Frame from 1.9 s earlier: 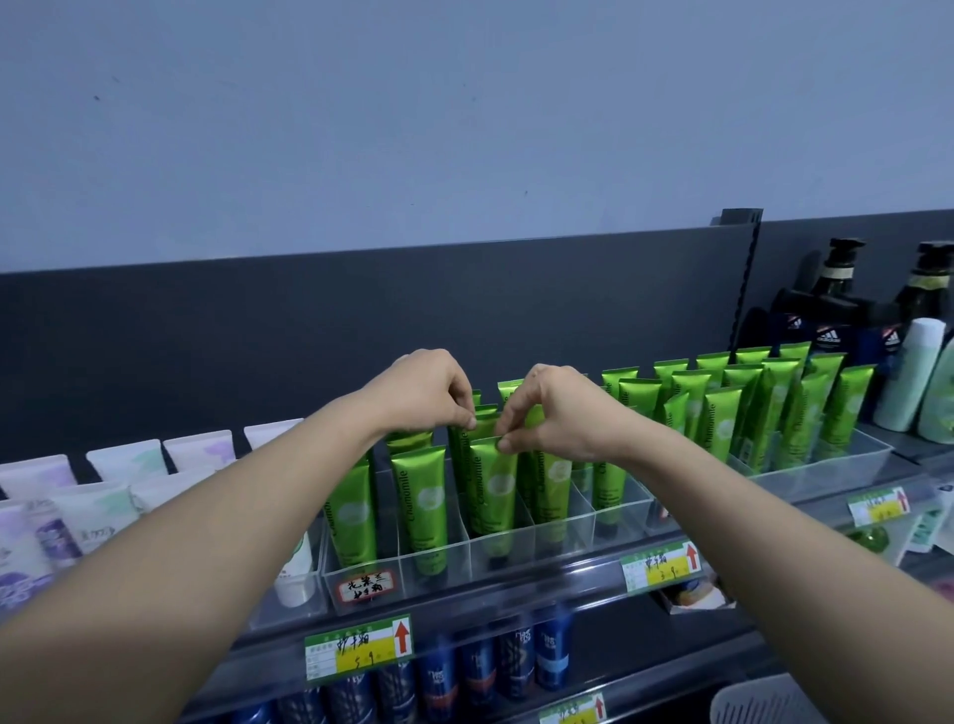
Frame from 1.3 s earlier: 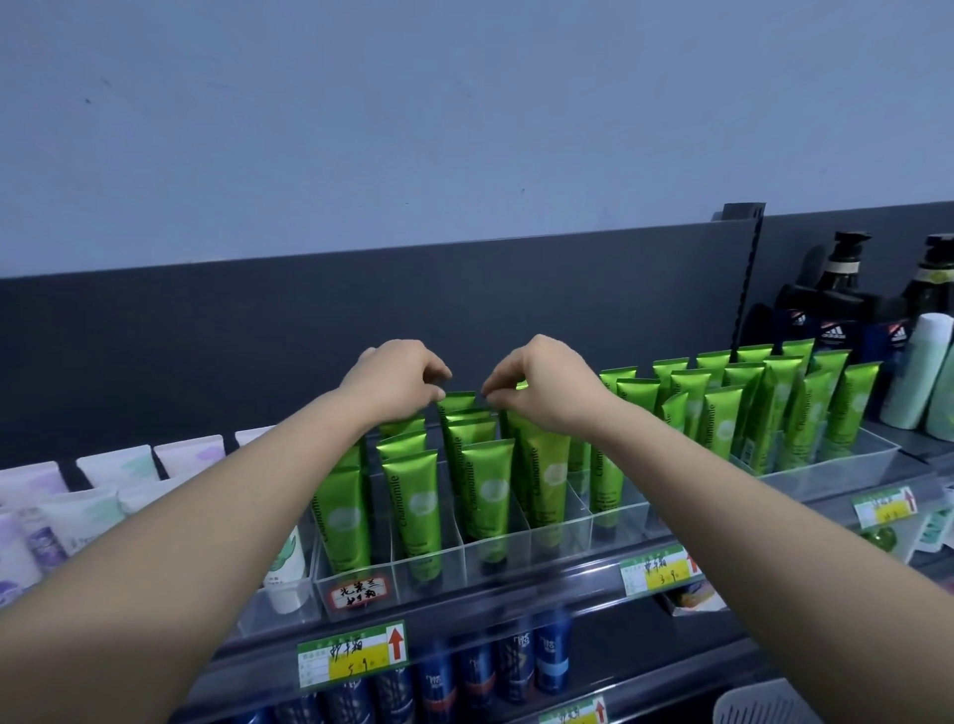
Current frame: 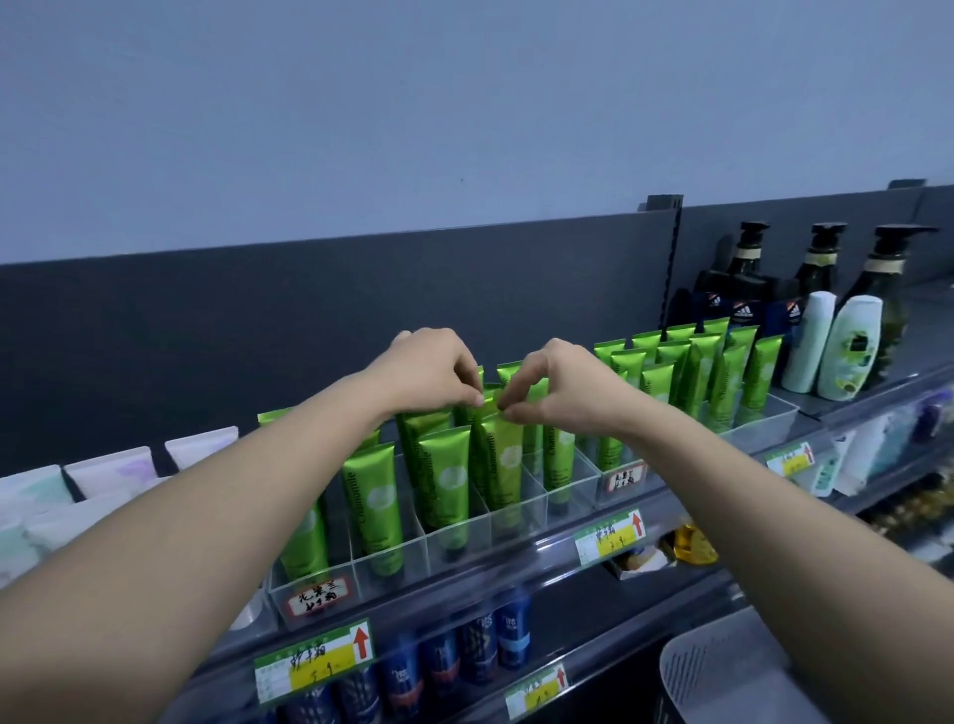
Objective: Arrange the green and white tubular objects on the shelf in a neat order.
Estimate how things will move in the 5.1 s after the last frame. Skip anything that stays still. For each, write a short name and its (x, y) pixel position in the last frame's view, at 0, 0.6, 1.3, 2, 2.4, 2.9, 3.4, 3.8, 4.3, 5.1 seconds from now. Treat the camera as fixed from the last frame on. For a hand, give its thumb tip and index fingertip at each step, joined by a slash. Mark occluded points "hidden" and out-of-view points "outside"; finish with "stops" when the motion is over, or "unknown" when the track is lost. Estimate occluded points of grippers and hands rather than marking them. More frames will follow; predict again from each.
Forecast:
left hand: (486, 395)/(484, 392) (482, 396)/(485, 396) (460, 368)/(466, 356) (457, 374)/(460, 375) (458, 376)/(461, 372) (476, 378)/(482, 380) (471, 389)/(471, 393) (477, 390)/(472, 391) (478, 391)/(470, 391) (528, 375)/(528, 371)
right hand: (501, 413)/(496, 407) (502, 411)/(491, 408) (497, 371)/(487, 370) (484, 380)/(475, 375) (484, 379)/(474, 373) (489, 379)/(483, 375) (488, 400)/(485, 390) (496, 394)/(494, 391) (499, 397)/(496, 391) (561, 402)/(556, 394)

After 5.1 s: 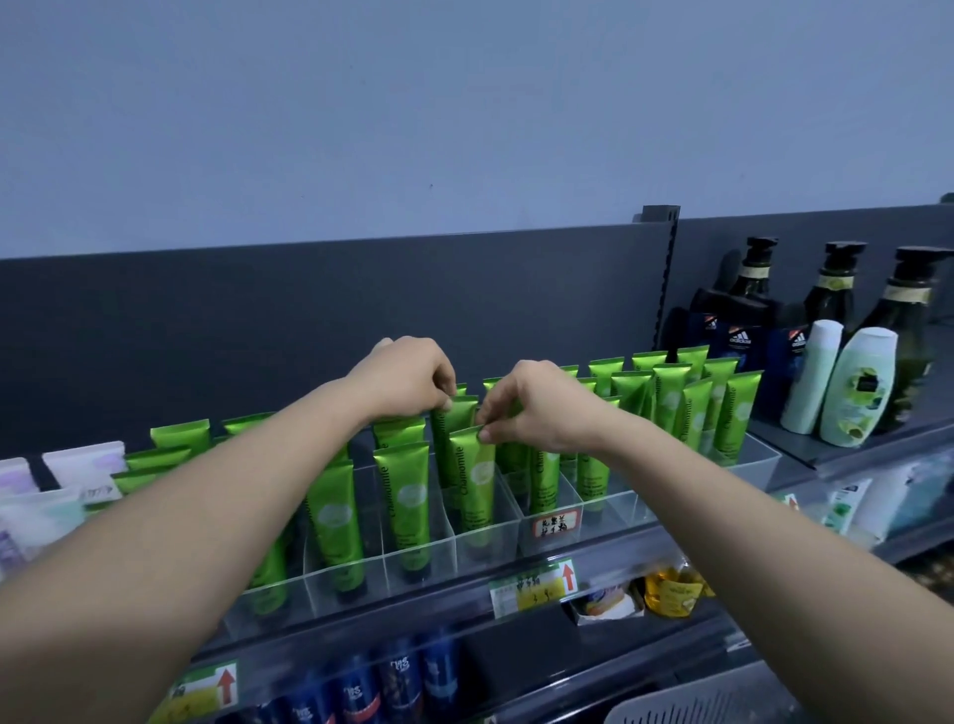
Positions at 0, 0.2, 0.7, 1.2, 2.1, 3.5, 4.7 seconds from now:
green tube: (593, 467) (593, 467) (593, 467) (593, 467) (593, 467) (597, 446) (596, 447)
green tube: hidden hidden hidden hidden (642, 461) (642, 461) (638, 430)
left hand: (455, 401)/(456, 396) (452, 406)/(455, 401) (458, 386)/(446, 395) (505, 381)/(507, 376) (517, 393)/(508, 396) (569, 380)/(569, 381) (626, 367)/(624, 360)
right hand: (477, 436)/(475, 426) (475, 437)/(472, 424) (477, 440)/(479, 424) (544, 408)/(534, 398) (544, 412)/(537, 405) (614, 400)/(600, 396) (664, 385)/(638, 370)

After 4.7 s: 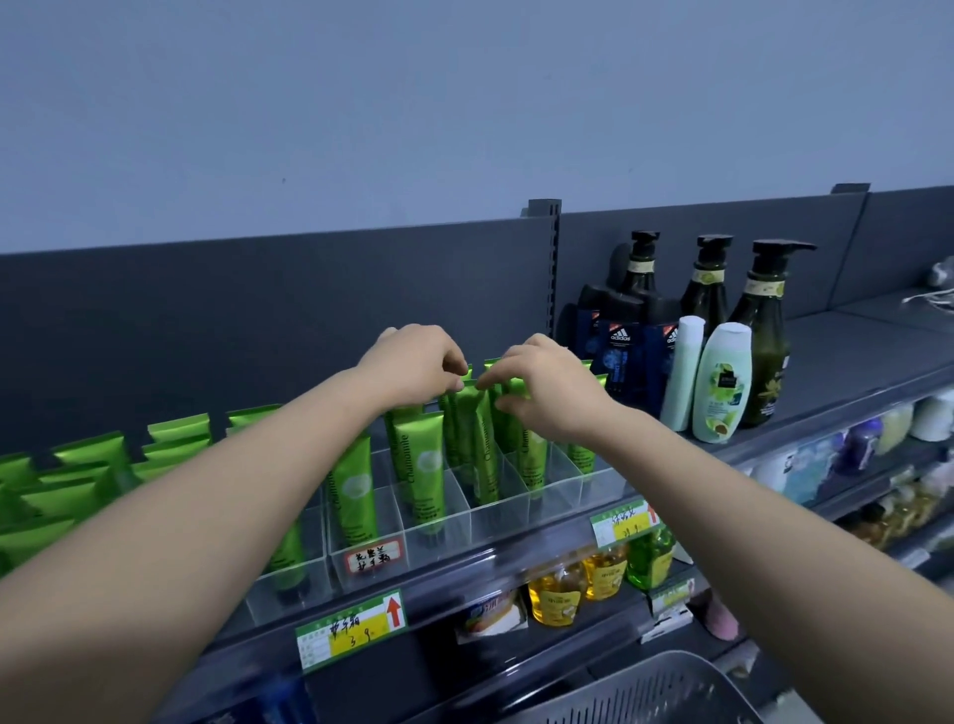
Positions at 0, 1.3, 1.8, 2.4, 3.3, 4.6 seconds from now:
left hand: (464, 377)/(467, 368) (461, 384)/(461, 386) (461, 383)/(451, 386) (499, 348)/(498, 347) (520, 372)/(515, 373) (520, 375)/(515, 375)
right hand: (495, 396)/(472, 381) (475, 405)/(469, 401) (488, 405)/(481, 363) (534, 393)/(526, 378) (545, 394)/(540, 389) (573, 390)/(566, 374)

